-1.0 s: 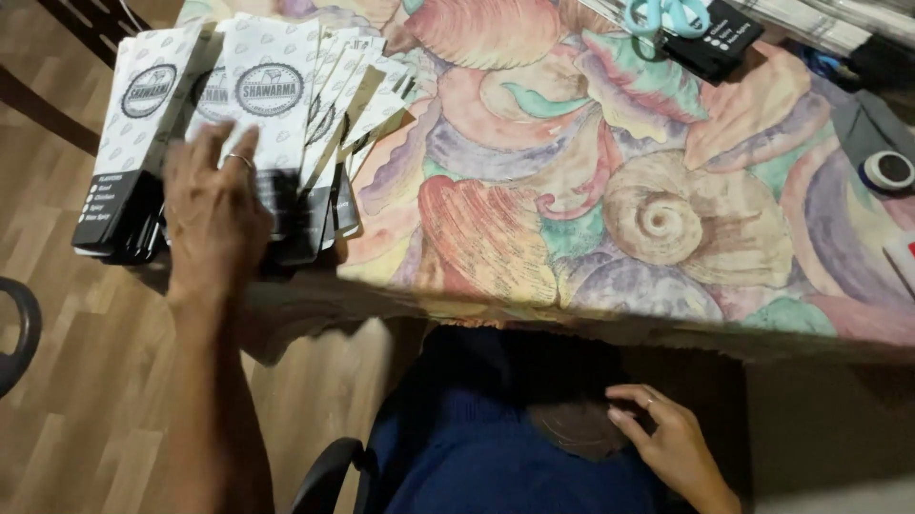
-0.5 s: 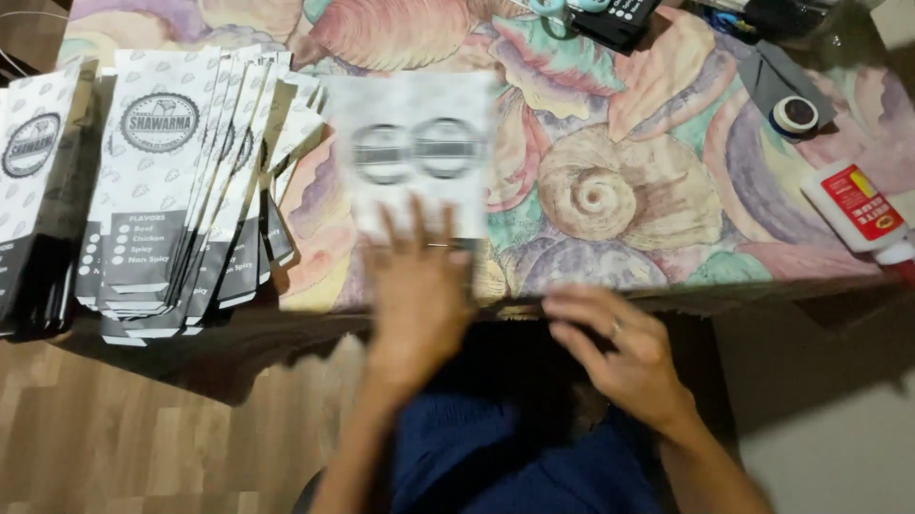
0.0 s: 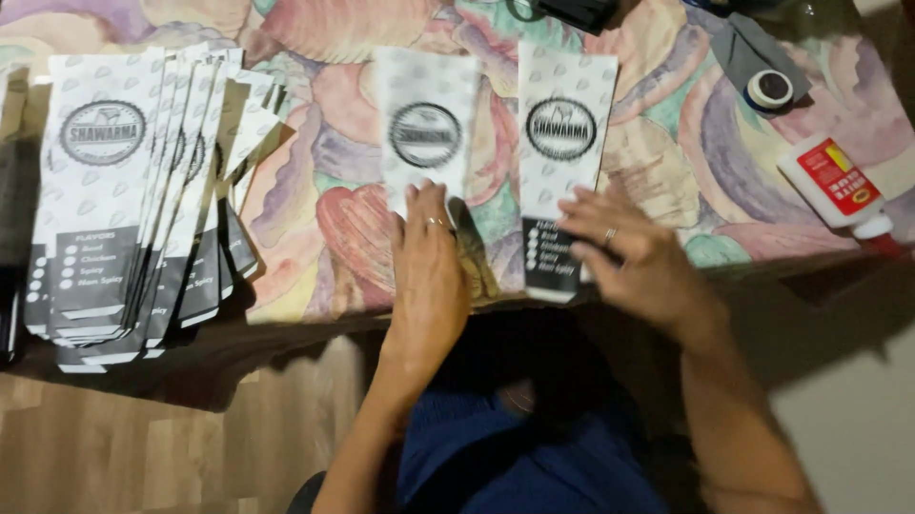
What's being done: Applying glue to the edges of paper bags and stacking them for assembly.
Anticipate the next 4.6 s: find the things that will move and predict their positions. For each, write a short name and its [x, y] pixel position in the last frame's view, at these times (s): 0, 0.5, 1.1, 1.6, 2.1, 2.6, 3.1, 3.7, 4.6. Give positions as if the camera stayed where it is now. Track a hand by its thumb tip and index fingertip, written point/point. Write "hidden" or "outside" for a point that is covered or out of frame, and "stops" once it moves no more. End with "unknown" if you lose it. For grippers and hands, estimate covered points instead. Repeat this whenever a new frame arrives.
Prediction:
shawarma paper bag: [560, 168] [569, 157] [569, 157] [572, 155] [680, 147] [713, 147] [726, 133] stops
shawarma paper bag: [426, 171] [428, 171] [428, 171] [428, 171] [431, 168] [571, 161] [584, 158] [580, 154] [580, 151]
left hand: [445, 272]/[442, 193] [583, 288]/[580, 273] [571, 272]/[575, 270] [555, 275]/[578, 266] [427, 279]/[450, 248] [577, 274]/[596, 238] [594, 274]/[596, 254] [593, 274]/[594, 268] [560, 269]/[585, 241]
right hand: [566, 245]/[555, 224] [590, 290]/[592, 277] [594, 271]/[602, 268] [609, 271]/[602, 261] [690, 261]/[674, 240] [699, 251]/[713, 214] [748, 229]/[739, 204] [610, 276]/[615, 270] [650, 257]/[635, 255]

